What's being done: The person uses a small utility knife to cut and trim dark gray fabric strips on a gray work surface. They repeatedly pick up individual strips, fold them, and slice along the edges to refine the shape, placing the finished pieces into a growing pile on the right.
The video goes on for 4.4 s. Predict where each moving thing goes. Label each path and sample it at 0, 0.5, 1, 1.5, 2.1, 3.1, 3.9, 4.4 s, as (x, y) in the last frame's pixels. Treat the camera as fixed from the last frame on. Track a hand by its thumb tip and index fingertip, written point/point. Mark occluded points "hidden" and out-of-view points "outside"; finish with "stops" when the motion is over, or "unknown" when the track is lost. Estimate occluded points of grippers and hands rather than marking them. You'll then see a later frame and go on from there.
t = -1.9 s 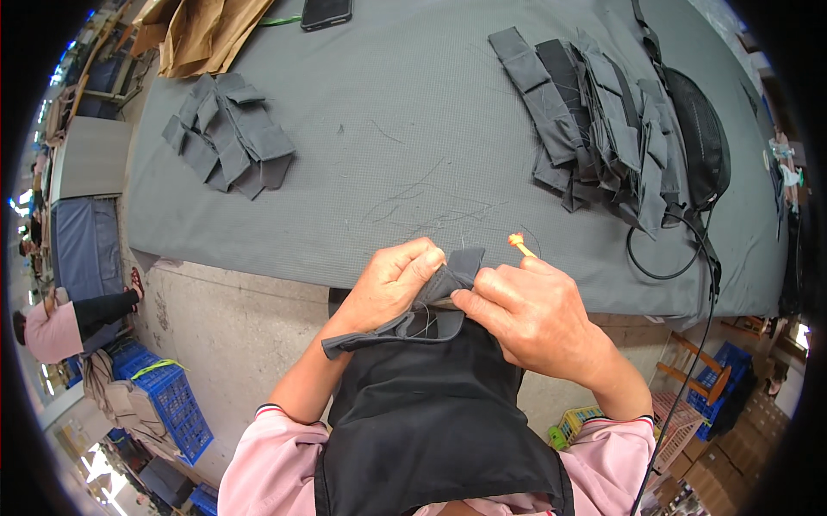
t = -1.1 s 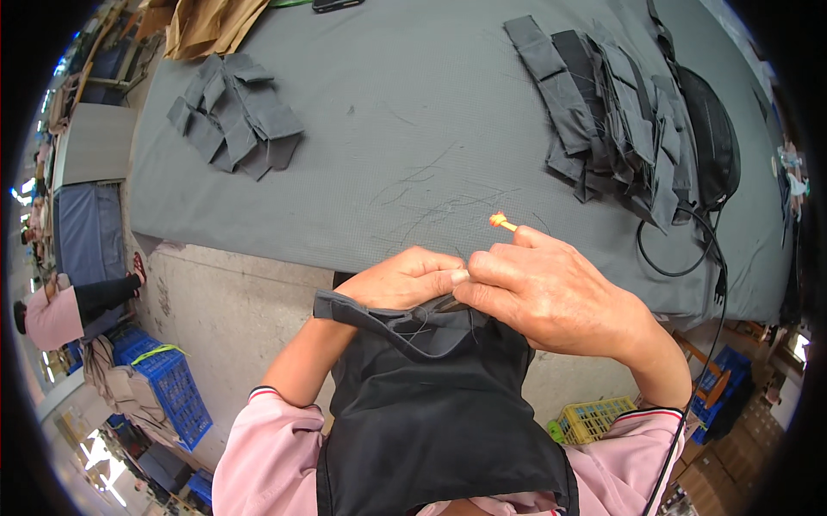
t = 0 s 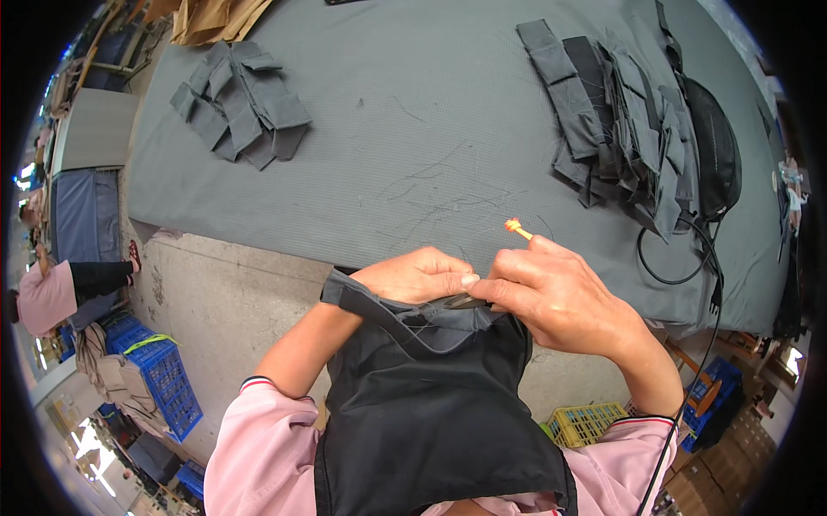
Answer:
dark gray fabric strip with loops: (413, 326) (415, 328) (443, 287) (472, 214) (474, 204) (482, 208) (444, 183) (436, 176)
small black thread snips with orange tie: (473, 302) (467, 306) (534, 304) (515, 248) (499, 265) (498, 264) (513, 241) (478, 267)
left hand: (476, 276)/(466, 303) (475, 277)/(471, 303) (457, 244)/(458, 250) (464, 275)/(451, 215) (460, 264)/(442, 208) (461, 268)/(450, 212) (458, 216)/(451, 186) (413, 182)/(458, 178)
right hand: (506, 304)/(484, 289) (496, 308)/(482, 297) (503, 312)/(500, 270) (489, 248)/(487, 233) (505, 275)/(508, 257) (519, 271)/(514, 264) (481, 237)/(503, 210) (458, 271)/(482, 249)

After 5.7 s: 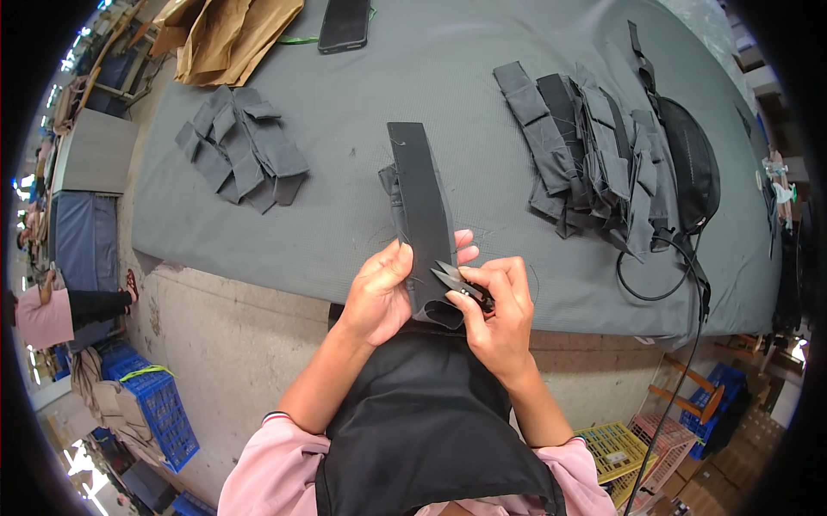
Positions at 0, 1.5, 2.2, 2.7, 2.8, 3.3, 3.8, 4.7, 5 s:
dark gray fabric strip with loops: (423, 219) (435, 229) (428, 245) (440, 256) (440, 256) (446, 257) (455, 265) stops
small black thread snips with orange tie: (463, 286) (483, 286) (459, 290) (452, 300) (449, 302) (447, 307) (460, 310) (505, 275) (505, 276)
left hand: (406, 239)/(448, 236) (407, 245)/(431, 240) (414, 260)/(443, 254) (431, 274)/(466, 271) (431, 275)/(466, 273) (429, 278)/(462, 276) (433, 272)/(467, 276) (455, 268)/(461, 265) (455, 271)/(460, 271)
right hand: (454, 289)/(468, 272) (472, 291)/(487, 275) (449, 292)/(460, 279) (445, 303)/(457, 289) (440, 307)/(452, 291) (434, 311)/(448, 296) (442, 315)/(458, 297) (497, 283)/(508, 257) (501, 282)/(508, 262)

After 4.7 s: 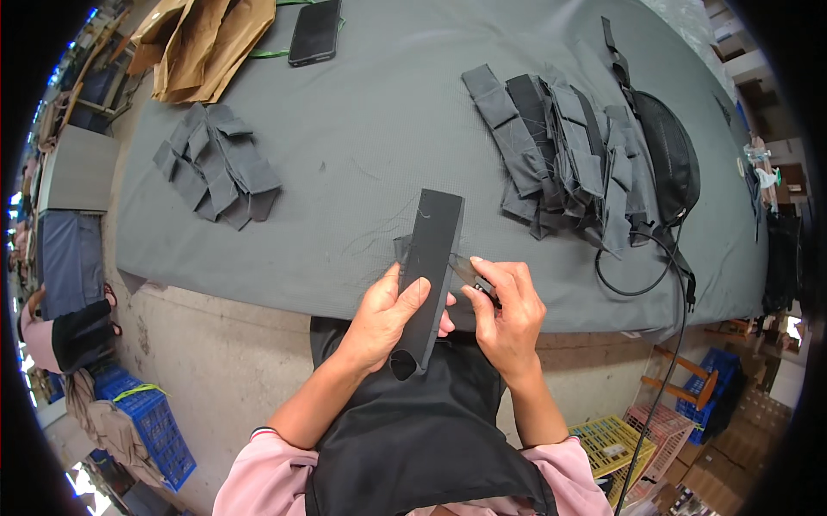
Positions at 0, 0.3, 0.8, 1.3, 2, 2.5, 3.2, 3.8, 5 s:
dark gray fabric strip with loops: (429, 271) (428, 277) (427, 281) (431, 295) (430, 297) (434, 329) (414, 329) (420, 291) (413, 276)
small black thread snips with orange tie: (477, 280) (476, 281) (476, 290) (455, 281) (470, 280) (499, 265) (492, 281) (492, 284) (505, 284)
left hand: (425, 277)/(432, 273) (425, 280)/(432, 279) (425, 281)/(434, 283) (433, 296)/(442, 298) (437, 297)/(426, 256) (428, 297)/(460, 282) (420, 286)/(454, 271) (438, 317)/(444, 285) (425, 300)/(446, 265)
right hand: (470, 288)/(478, 263) (474, 287)/(479, 267) (468, 294)/(474, 276) (454, 288)/(463, 269) (464, 288)/(483, 266) (471, 271)/(471, 265) (483, 286)/(489, 267) (461, 294)/(467, 285) (489, 281)/(500, 271)

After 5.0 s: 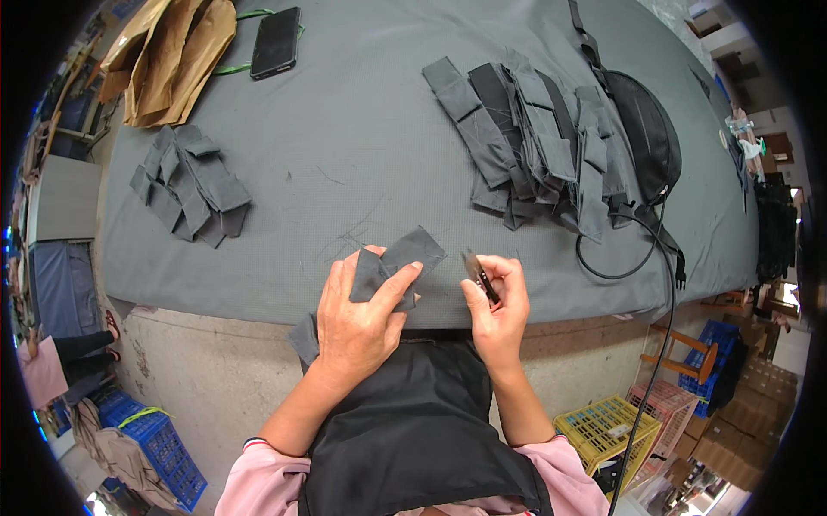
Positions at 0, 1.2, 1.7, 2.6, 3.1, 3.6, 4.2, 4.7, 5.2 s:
dark gray fabric strip with loops: (385, 277) (395, 295) (398, 288) (403, 289) (395, 302) (388, 335) (397, 348) (401, 307) (387, 273)
small black thread snips with orange tie: (481, 277) (434, 295) (413, 292) (434, 313) (419, 308) (414, 319) (409, 329) (440, 316) (422, 307)
left hand: (401, 300)/(417, 264) (404, 296)/(407, 288) (405, 299)/(395, 271) (419, 305)/(389, 276) (407, 319)/(408, 308) (407, 342)/(410, 329) (406, 357)/(408, 344) (402, 322)/(411, 303) (381, 279)/(388, 252)
right hand: (464, 276)/(475, 265) (433, 300)/(437, 283) (416, 298)/(414, 278) (415, 316)/(423, 311) (418, 317)/(418, 298) (419, 327)/(412, 305) (422, 335)/(413, 317) (434, 324)/(434, 300) (424, 315)/(428, 296)

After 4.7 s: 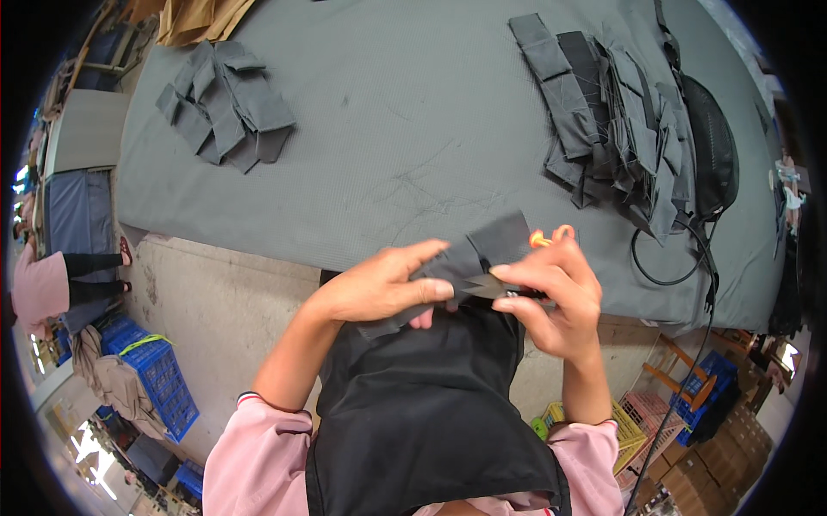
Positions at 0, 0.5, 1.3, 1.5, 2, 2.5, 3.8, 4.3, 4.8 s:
dark gray fabric strip with loops: (452, 268) (445, 228) (435, 226) (441, 228) (451, 235) (453, 241) (462, 256) stops
small black thread snips with orange tie: (501, 288) (478, 272) (501, 278) (512, 245) (496, 229) (506, 241) (479, 244) stops
left hand: (454, 286)/(462, 265) (441, 234)/(447, 204) (432, 237)/(440, 220) (439, 243)/(446, 225) (449, 251)/(457, 233) (451, 256)/(460, 236) (466, 282)/(460, 233) stops
right hand: (492, 295)/(500, 268) (477, 282)/(488, 262) (490, 284)/(505, 265) (502, 247)/(515, 227) (494, 238)/(506, 218) (501, 244)/(511, 226) (498, 250)/(492, 227) stops

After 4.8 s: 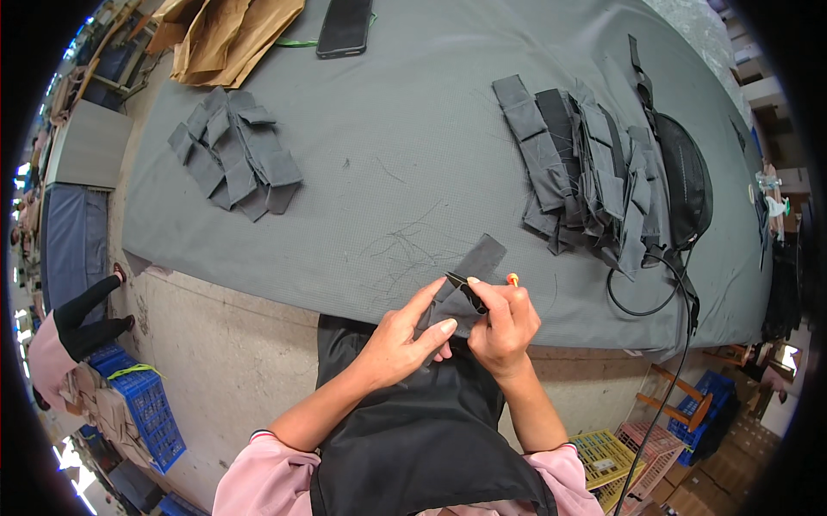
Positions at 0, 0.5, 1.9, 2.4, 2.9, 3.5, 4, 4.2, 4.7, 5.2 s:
dark gray fabric strip with loops: (448, 304) (398, 247) (402, 235) (408, 244) (406, 248) (405, 250) (406, 249) (404, 249) (404, 254) (403, 257)
small black thread snips with orange tie: (468, 292) (454, 327) (469, 335) (433, 378) (459, 319) (441, 304) (455, 317) (442, 317) (434, 309) (446, 317)
left hand: (451, 325)/(446, 284) (387, 224)/(405, 225) (392, 213)/(409, 213) (406, 213)/(414, 202) (405, 221)/(413, 209) (401, 226)/(413, 219) (402, 228)/(414, 220) (398, 228)/(410, 221) (398, 237)/(409, 224) (405, 236)/(413, 225)
right hand: (485, 299)/(478, 280) (450, 333)/(455, 317) (452, 336)/(464, 316) (432, 360)/(417, 352) (448, 326)/(459, 305) (445, 316)/(438, 298) (443, 326)/(449, 302) (444, 324)/(438, 304) (443, 318)/(431, 303) (439, 325)/(447, 303)

